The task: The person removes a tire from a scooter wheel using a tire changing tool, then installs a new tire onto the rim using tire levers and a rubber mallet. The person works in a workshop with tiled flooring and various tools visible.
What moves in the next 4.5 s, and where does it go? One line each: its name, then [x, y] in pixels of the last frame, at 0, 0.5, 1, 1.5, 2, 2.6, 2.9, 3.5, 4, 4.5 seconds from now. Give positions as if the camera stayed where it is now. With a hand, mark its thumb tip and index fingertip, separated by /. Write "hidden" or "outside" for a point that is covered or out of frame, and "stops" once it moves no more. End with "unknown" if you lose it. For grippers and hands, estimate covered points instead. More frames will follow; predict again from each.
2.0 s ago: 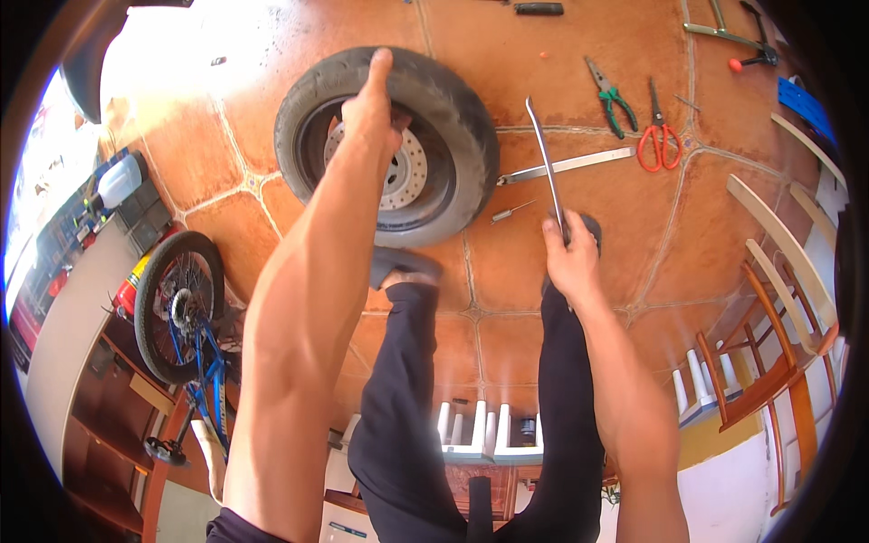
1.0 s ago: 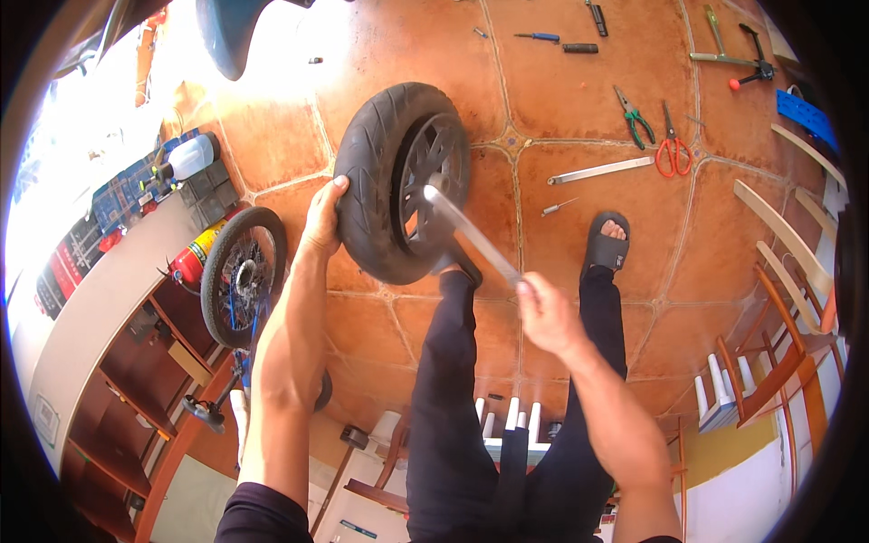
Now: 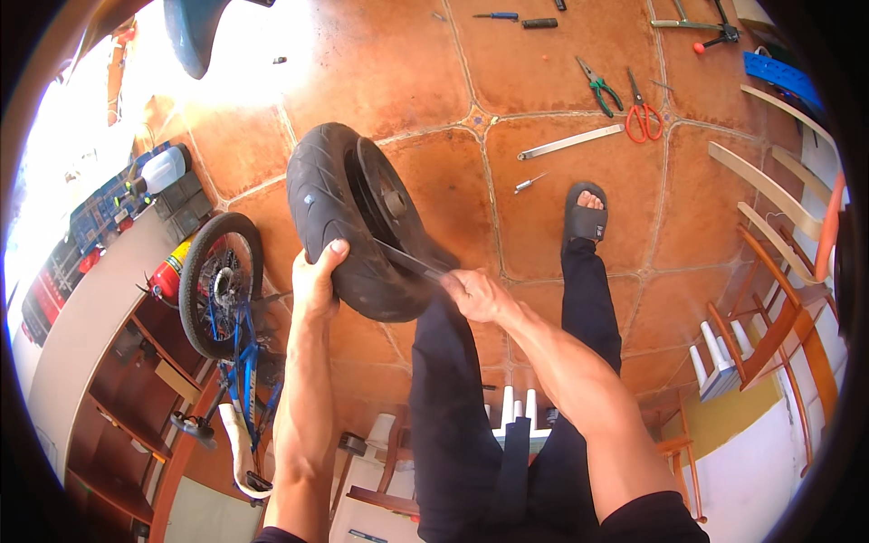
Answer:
scooter wheel with black tire: [367, 221] [353, 218] [271, 273] [104, 276] [39, 202] hidden hidden hidden hidden hidden
flat metal tire lever: [414, 265] [411, 257] [359, 268] [165, 239] [62, 160] hidden hidden hidden hidden hidden
left hand: [339, 243]/[341, 232] [320, 255]/[331, 236] [253, 288]/[276, 263] [87, 271]/[106, 252] unknown
right hand: [446, 277]/[455, 291] [432, 272]/[455, 280] [370, 282]/[404, 287] [157, 243]/[187, 245] [54, 164]/[72, 152] unknown

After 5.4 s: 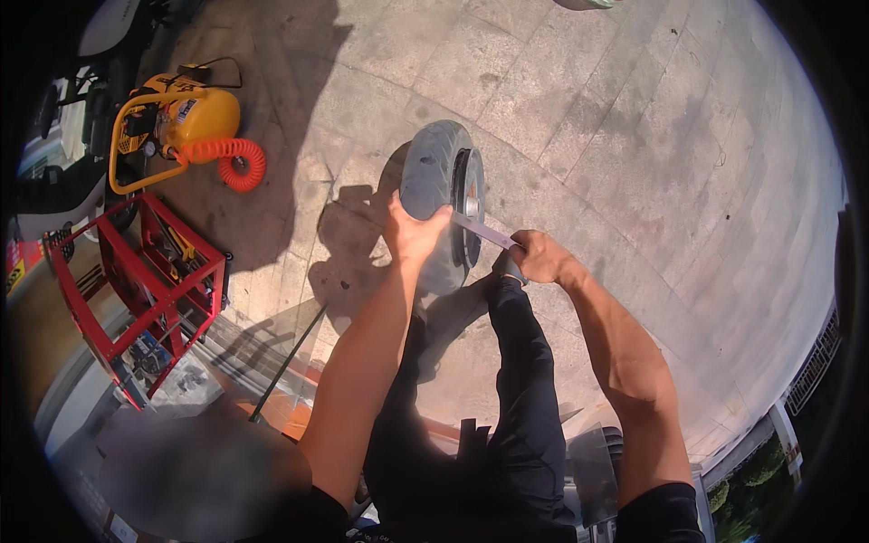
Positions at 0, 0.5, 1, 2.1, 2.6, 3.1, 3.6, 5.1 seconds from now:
scooter wheel with black tire: [443, 197] [480, 189] [475, 203] [505, 200] [505, 213] [513, 214] [483, 219] hidden
flat metal tire lever: [489, 233] [530, 262] [478, 274] [510, 235] [491, 246] [509, 233] [488, 210] hidden
left hand: [445, 209]/[399, 193] [493, 219]/[441, 206] [462, 202]/[434, 214] [518, 226]/[488, 214] [499, 233]/[477, 237] [510, 229]/[485, 230] [487, 211]/[471, 192] [575, 209]/[579, 193]
right hand: [513, 253]/[511, 251] [542, 288]/[531, 289] [471, 299]/[469, 289] [495, 256]/[510, 255] [457, 263]/[480, 261] [482, 252]/[500, 258] [444, 201]/[459, 225] [190, 237]/[189, 240]

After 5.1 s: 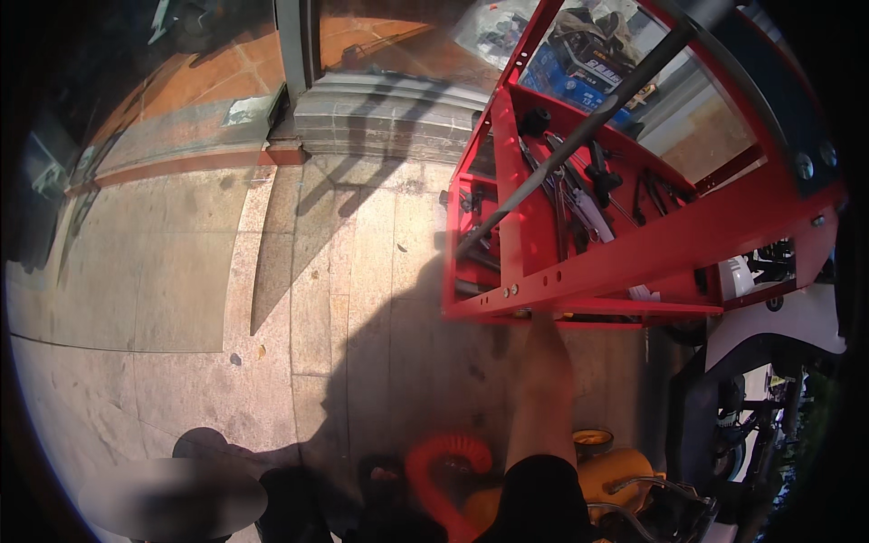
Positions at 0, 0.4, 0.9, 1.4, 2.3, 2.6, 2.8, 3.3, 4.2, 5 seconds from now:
scooter wheel with black tire: hidden hidden hidden [180, 519] [159, 516] [162, 528] [159, 512] [169, 532] [179, 537] [169, 516]
flat metal tire lever: hidden hidden hidden [155, 539] outside outside outside outside outside outside
yellow hammer with black grip: hidden hidden hidden hidden [146, 509] [145, 519] outside [223, 542] [266, 470] [266, 470]
left hand: [145, 539]/outside outside outside [153, 541]/outside [164, 521]/[170, 531] [166, 530]/[175, 540] [175, 528]/[182, 538] outside outside [177, 537]/[205, 533]
right hand: [541, 290]/[543, 280] [542, 295]/[544, 284] [539, 297]/[541, 285] [551, 312]/[551, 298] outside/[159, 535] outside/[159, 542] outside outside outside outside

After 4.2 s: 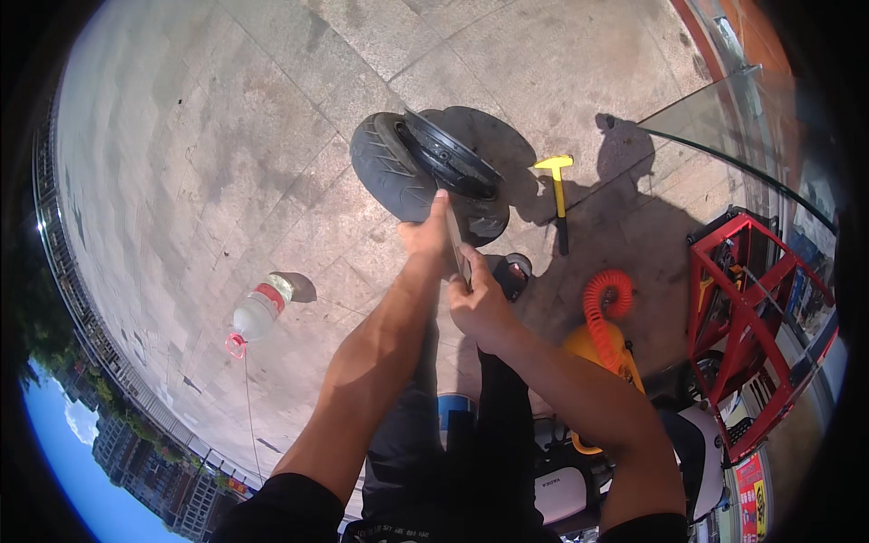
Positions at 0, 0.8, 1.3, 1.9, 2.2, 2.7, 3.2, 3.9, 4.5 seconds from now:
scooter wheel with black tire: [429, 174] [456, 154] [473, 114] [465, 129] [478, 118] [509, 113] [478, 116] [468, 128] [463, 146]
flat metal tire lever: [456, 244] [498, 208] [493, 147] [465, 157] [450, 164] [473, 144] [450, 159] [454, 182] [451, 210]
yellow hammer with black grip: [559, 198] [559, 198] [559, 198] [559, 198] [559, 198] [558, 205] [627, 161] [573, 174] [523, 258]
left hand: [446, 198]/[420, 216] [472, 184]/[506, 203] [496, 145]/[512, 178] [468, 153]/[457, 176] [474, 136]/[459, 161] [497, 128]/[483, 139] [482, 145]/[461, 153] [483, 172]/[465, 180] [470, 214]/[455, 225]
right hand: [455, 278]/[464, 246] [505, 250]/[511, 231] [467, 195]/[498, 174] [425, 204]/[468, 182] [441, 238]/[457, 212] [557, 236]/[573, 229] [620, 212]/[620, 204] [571, 225]/[578, 223] [520, 296]/[530, 290]

